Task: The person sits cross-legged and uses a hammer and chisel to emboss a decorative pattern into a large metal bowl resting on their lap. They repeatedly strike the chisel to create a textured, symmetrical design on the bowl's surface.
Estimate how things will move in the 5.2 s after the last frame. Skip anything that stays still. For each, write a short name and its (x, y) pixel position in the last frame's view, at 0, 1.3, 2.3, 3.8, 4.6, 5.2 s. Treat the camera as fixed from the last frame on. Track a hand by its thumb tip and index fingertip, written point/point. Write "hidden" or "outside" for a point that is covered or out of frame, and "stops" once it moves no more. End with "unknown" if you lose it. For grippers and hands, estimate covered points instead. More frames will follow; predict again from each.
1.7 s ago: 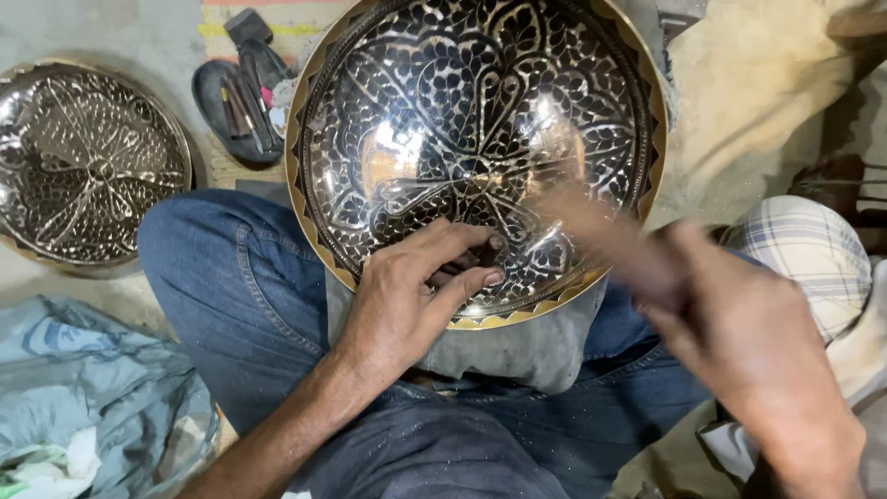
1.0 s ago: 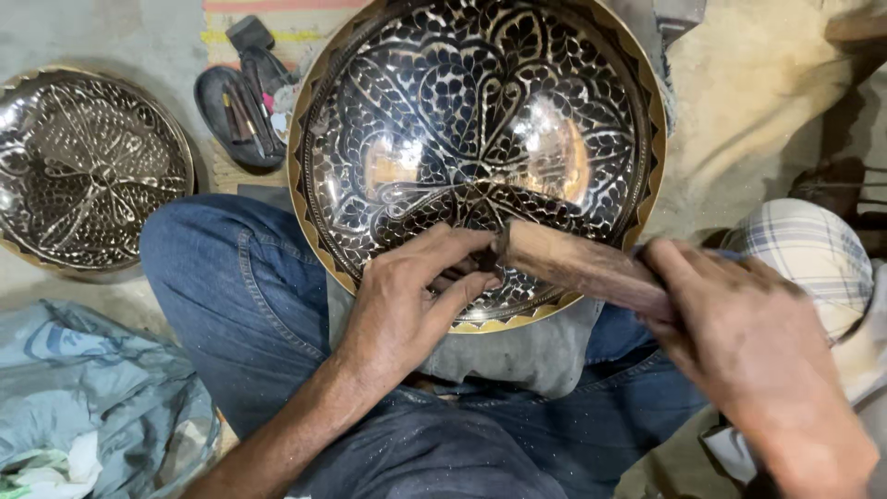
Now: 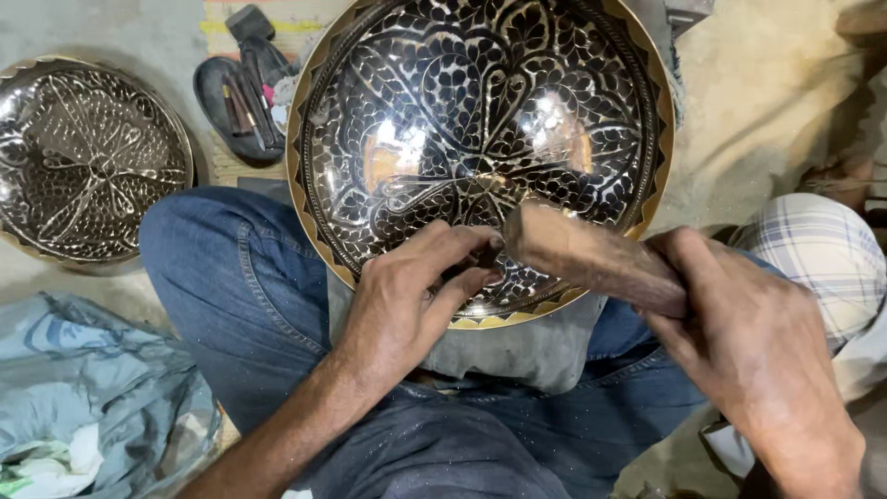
wooden mallet stick: (610, 263) (668, 226) (651, 270) (645, 278) (769, 210) (479, 422)
small metal chisel: (486, 252) (486, 253) (488, 250) (495, 252) (434, 246) (440, 242)
left hand: (488, 279)/(491, 240) (486, 275)/(489, 235) (484, 277)/(491, 234) (488, 277)/(499, 237) (462, 274)/(464, 225) (462, 272)/(463, 226)
right hand: (650, 313)/(674, 264) (650, 311)/(683, 262) (645, 316)/(681, 258) (641, 319)/(675, 272) (653, 241)/(702, 233) (521, 444)/(525, 391)

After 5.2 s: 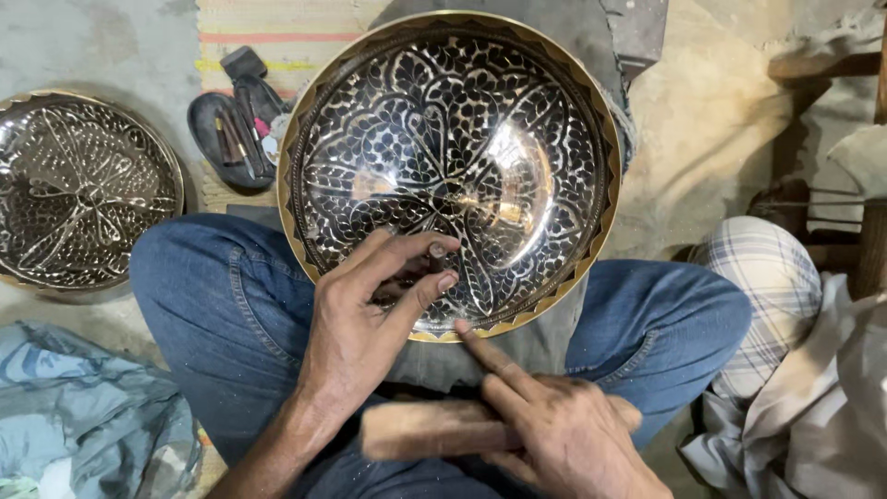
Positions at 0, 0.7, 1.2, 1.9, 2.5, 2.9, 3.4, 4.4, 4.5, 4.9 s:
wooden mallet stick: (464, 427) (620, 255) (609, 260) (616, 275) (615, 280) (632, 275) (615, 274) (642, 262) (613, 267) (663, 246)
small metal chisel: (427, 258) (516, 255) (518, 258) (523, 261) (522, 265) (528, 262) stops
left hand: (447, 283)/(447, 244) (525, 286)/(526, 247) (524, 289)/(522, 259) (528, 291)/(529, 256) (526, 289)/(532, 256) (530, 286)/(540, 251) (527, 287)/(534, 244) stops
right hand: (504, 447)/(506, 396) (617, 316)/(648, 254) (633, 310)/(643, 240) (651, 312)/(671, 266) (648, 314)/(672, 267) (645, 315)/(672, 281) (639, 314)/(661, 272) (659, 304)/(680, 262) (653, 305)/(683, 262) (662, 297)/(688, 259)

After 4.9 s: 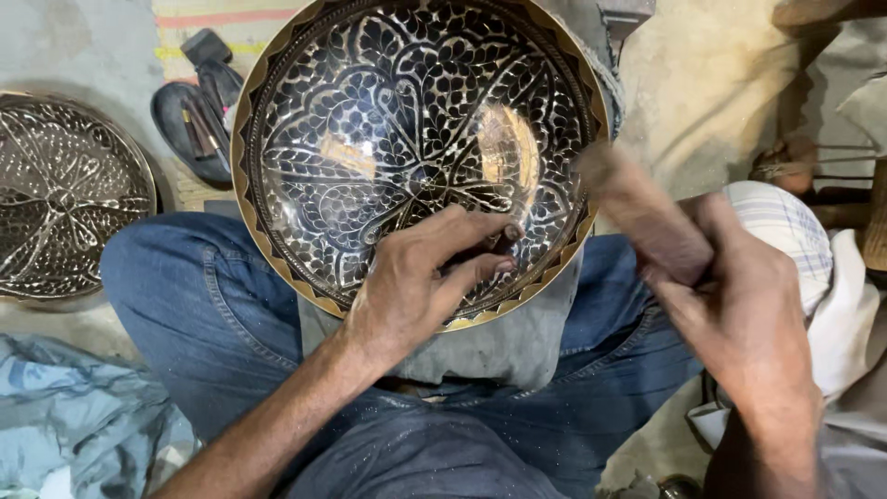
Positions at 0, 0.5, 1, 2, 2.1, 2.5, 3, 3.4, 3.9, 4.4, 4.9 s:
wooden mallet stick: (651, 219) (641, 246) (613, 250) (593, 275) (687, 264) (594, 263) (656, 263) (644, 261) (596, 276) (644, 266) (598, 278)
small metal chisel: (502, 238) (500, 246) (510, 242) (500, 259) (510, 257) (499, 261) (512, 259) stops
left hand: (501, 269)/(506, 228) (499, 270)/(507, 224) (506, 271)/(519, 234) (505, 282)/(520, 247) (505, 285)/(519, 247) (507, 287)/(522, 247) (506, 288)/(524, 248) (504, 287)/(518, 246) stops
right hand: (652, 275)/(678, 232) (642, 288)/(672, 247) (629, 293)/(649, 240) (623, 298)/(647, 269) (631, 285)/(658, 250) (608, 271)/(626, 231) (626, 238)/(651, 233) (637, 268)/(673, 250) (612, 302)/(634, 276) stops

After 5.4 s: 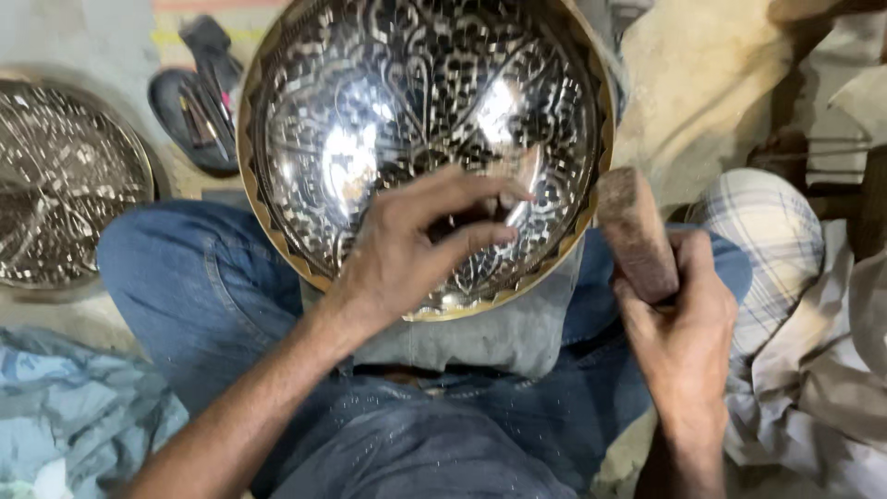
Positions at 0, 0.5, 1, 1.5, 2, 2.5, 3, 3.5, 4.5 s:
wooden mallet stick: (639, 238) (606, 231) (646, 227) (590, 240) (686, 225) (613, 244) (624, 243) (586, 253) (597, 241)
small metal chisel: (496, 211) (501, 221) (502, 224) (497, 225) (503, 224) (505, 226) (506, 230) (501, 237) (500, 219)
left hand: (504, 245)/(520, 214) (493, 243)/(504, 214) (498, 250)/(511, 217) (496, 247)/(508, 215) (496, 248)/(510, 213) (497, 251)/(515, 217) (496, 256)/(521, 220) (494, 260)/(521, 218) (499, 250)/(511, 213)
right hand: (622, 272)/(660, 244) (625, 276)/(644, 217) (632, 269)/(661, 231) (640, 287)/(661, 244) (646, 262)/(669, 231) (622, 271)/(656, 238) (625, 279)/(646, 244) (616, 283)/(638, 251) (622, 270)/(643, 228)

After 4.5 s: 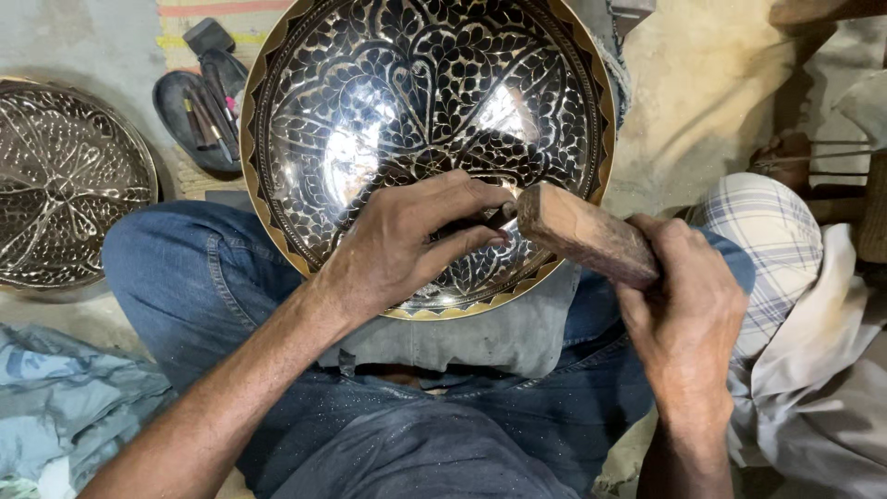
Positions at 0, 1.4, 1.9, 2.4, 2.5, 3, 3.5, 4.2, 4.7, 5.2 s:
large engraved brass-rimmed bowl: (427, 140) (427, 140) (427, 140) (427, 140) (427, 140) (427, 140) (427, 140) (437, 165) (434, 155) (447, 165)
wooden mallet stick: (596, 238) (592, 238) (723, 220) (629, 239) (611, 242) (569, 244) (603, 239) (641, 184) (643, 188) (582, 259)
small metal chisel: (498, 216) (498, 221) (498, 221) (500, 222) (501, 223) (488, 229) (503, 229) (348, 223) (347, 246) (376, 242)
left hand: (497, 248)/(509, 210) (492, 248)/(508, 212) (494, 249)/(510, 214) (493, 249)/(511, 214) (491, 251)/(510, 216) (489, 257)/(514, 217) (489, 252)/(519, 207) (379, 223)/(352, 193) (384, 240)/(355, 212) (418, 240)/(400, 208)
right hand: (621, 268)/(641, 225) (620, 270)/(644, 235) (630, 245)/(656, 232) (618, 260)/(650, 230) (626, 271)/(650, 240) (610, 270)/(633, 244) (605, 270)/(627, 232) (588, 205)/(613, 185) (580, 208)/(614, 177) (548, 265)/(599, 243)

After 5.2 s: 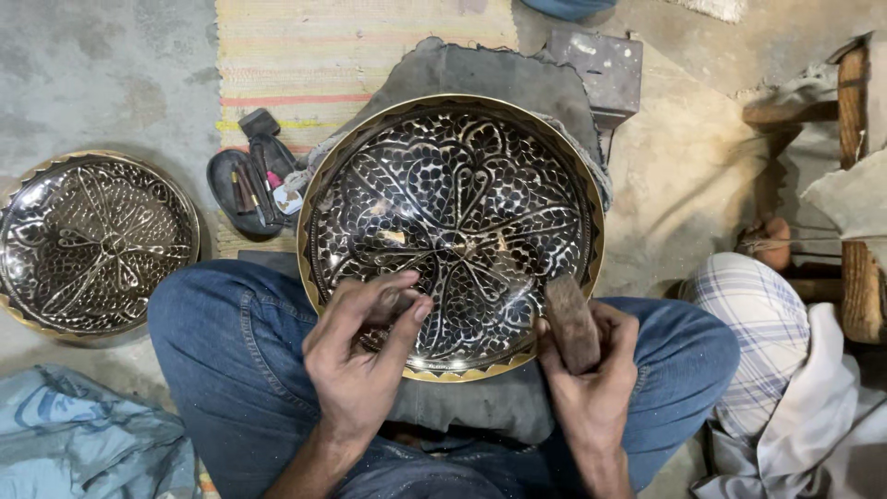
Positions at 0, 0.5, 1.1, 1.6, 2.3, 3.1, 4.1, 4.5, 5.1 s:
wooden mallet stick: (574, 326) (592, 299) (575, 302) (571, 312) (573, 315) (566, 316) (593, 310) (597, 306) (610, 305)
small metal chisel: (384, 304) (479, 293) (480, 297) (475, 303) stops
left hand: (422, 303)/(406, 274) (484, 316)/(491, 282) (479, 318)/(484, 292) (478, 318)/(487, 287) (479, 320)/(489, 285) (479, 323)/(488, 288) stops
right hand: (542, 330)/(590, 311) (593, 351)/(623, 301) (616, 344)/(626, 298) (620, 349)/(638, 305) (619, 346)/(633, 307) (606, 349)/(624, 312) (607, 348)/(635, 320) (601, 345)/(627, 318) (609, 351)/(628, 317)

